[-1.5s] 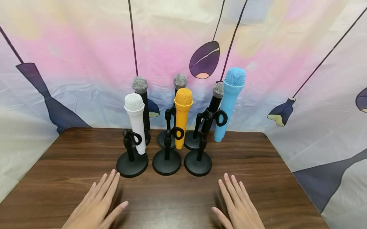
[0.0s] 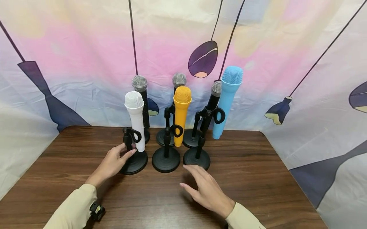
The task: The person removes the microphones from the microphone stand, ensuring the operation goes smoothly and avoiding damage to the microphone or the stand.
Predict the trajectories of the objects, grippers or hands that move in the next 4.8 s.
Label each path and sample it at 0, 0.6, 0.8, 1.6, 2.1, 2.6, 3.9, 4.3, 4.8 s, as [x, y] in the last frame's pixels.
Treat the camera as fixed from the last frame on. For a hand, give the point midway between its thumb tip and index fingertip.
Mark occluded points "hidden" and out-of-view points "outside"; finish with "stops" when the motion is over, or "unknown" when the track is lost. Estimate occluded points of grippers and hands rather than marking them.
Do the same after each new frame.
white microphone: [136, 121] [138, 123] [138, 125] [141, 131] [146, 136] [152, 141] [168, 149] [176, 152] [184, 154]
black microphone stand with ring-handled clip: [131, 152] [132, 155] [132, 157] [135, 164] [138, 169] [142, 175] [155, 183] [161, 185] [167, 186]
left hand: [130, 148] [131, 155] [132, 157] [134, 164] [138, 171] [142, 176] [155, 185] [162, 187] [168, 188]
right hand: [176, 176] [171, 173] [171, 172] [172, 170] [173, 170] [174, 169] [165, 164] [167, 165] [173, 167]

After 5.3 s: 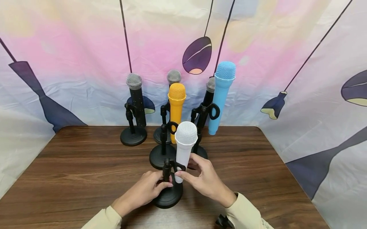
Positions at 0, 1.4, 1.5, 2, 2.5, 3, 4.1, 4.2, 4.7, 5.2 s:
left hand: [168, 185] [169, 169] [169, 169] [169, 165] stops
right hand: [173, 165] [173, 165] [174, 163] [175, 158] [175, 158] [175, 158] [175, 157] [175, 156] stops

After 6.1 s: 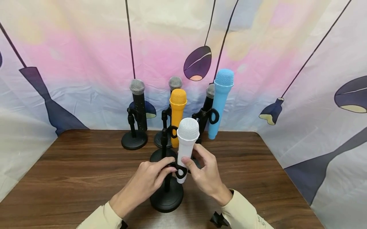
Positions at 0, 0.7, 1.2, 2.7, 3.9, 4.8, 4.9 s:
white microphone: [185, 149] [185, 150] [184, 149] [184, 141] [185, 130] [196, 119] [197, 119]
right hand: [177, 152] [177, 159] [176, 158] [176, 150] [176, 143] [185, 131] [186, 131]

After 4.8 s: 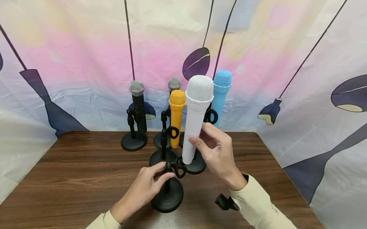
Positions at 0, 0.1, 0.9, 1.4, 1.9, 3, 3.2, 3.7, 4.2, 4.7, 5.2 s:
white microphone: [195, 119] [195, 120] [202, 151] [212, 171] [222, 177] [235, 169] stops
black microphone stand with ring-handled clip: [167, 187] [167, 187] [168, 187] [167, 187] [163, 187] [138, 181] [133, 179] [119, 174] [109, 169] [104, 166] [103, 165]
left hand: [170, 174] [170, 174] [168, 179] [166, 180] [162, 180] [135, 170] [130, 167] [114, 161] [100, 155] [97, 154] [95, 152]
right hand: [184, 131] [186, 132] [198, 157] [206, 173] [215, 177] [228, 168] stops

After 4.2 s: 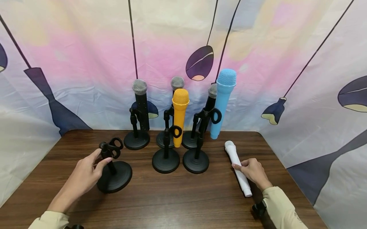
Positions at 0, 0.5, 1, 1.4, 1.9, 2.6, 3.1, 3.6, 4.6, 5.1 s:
black microphone stand with ring-handled clip: [112, 168] [107, 164] stops
black microphone with silver mesh head: [142, 105] [142, 105] [142, 105] [142, 105] [142, 105] [142, 105] [142, 105] [142, 105] [144, 110] [143, 113]
black microphone stand with round base: [135, 131] [135, 131] [135, 131] [135, 131] [135, 131] [135, 131] [135, 131] [135, 131] [137, 137] [135, 142]
left hand: [104, 154] [100, 152] [98, 151] [92, 156] [112, 169] [136, 151] [130, 135] [129, 125] [132, 132] [131, 137]
right hand: [232, 166] [232, 166] [233, 166] [234, 164] [234, 159] [211, 168] [203, 174] stops

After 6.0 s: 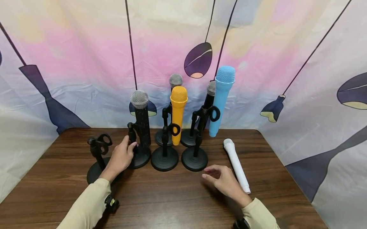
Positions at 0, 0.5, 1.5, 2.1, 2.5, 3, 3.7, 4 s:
black microphone with silver mesh head: [143, 118] [142, 123] [144, 138] [147, 144] [150, 148] [158, 153] [175, 155] [182, 157]
black microphone stand with round base: [135, 147] [133, 152] [135, 170] [137, 176] [140, 181] [146, 184] [160, 186] [165, 186]
left hand: [129, 143] [128, 149] [131, 166] [133, 172] [135, 177] [142, 178] [160, 178] [165, 178]
right hand: [199, 174] [198, 174] [195, 171] [193, 167] [190, 165] [186, 164] [178, 161] [176, 162]

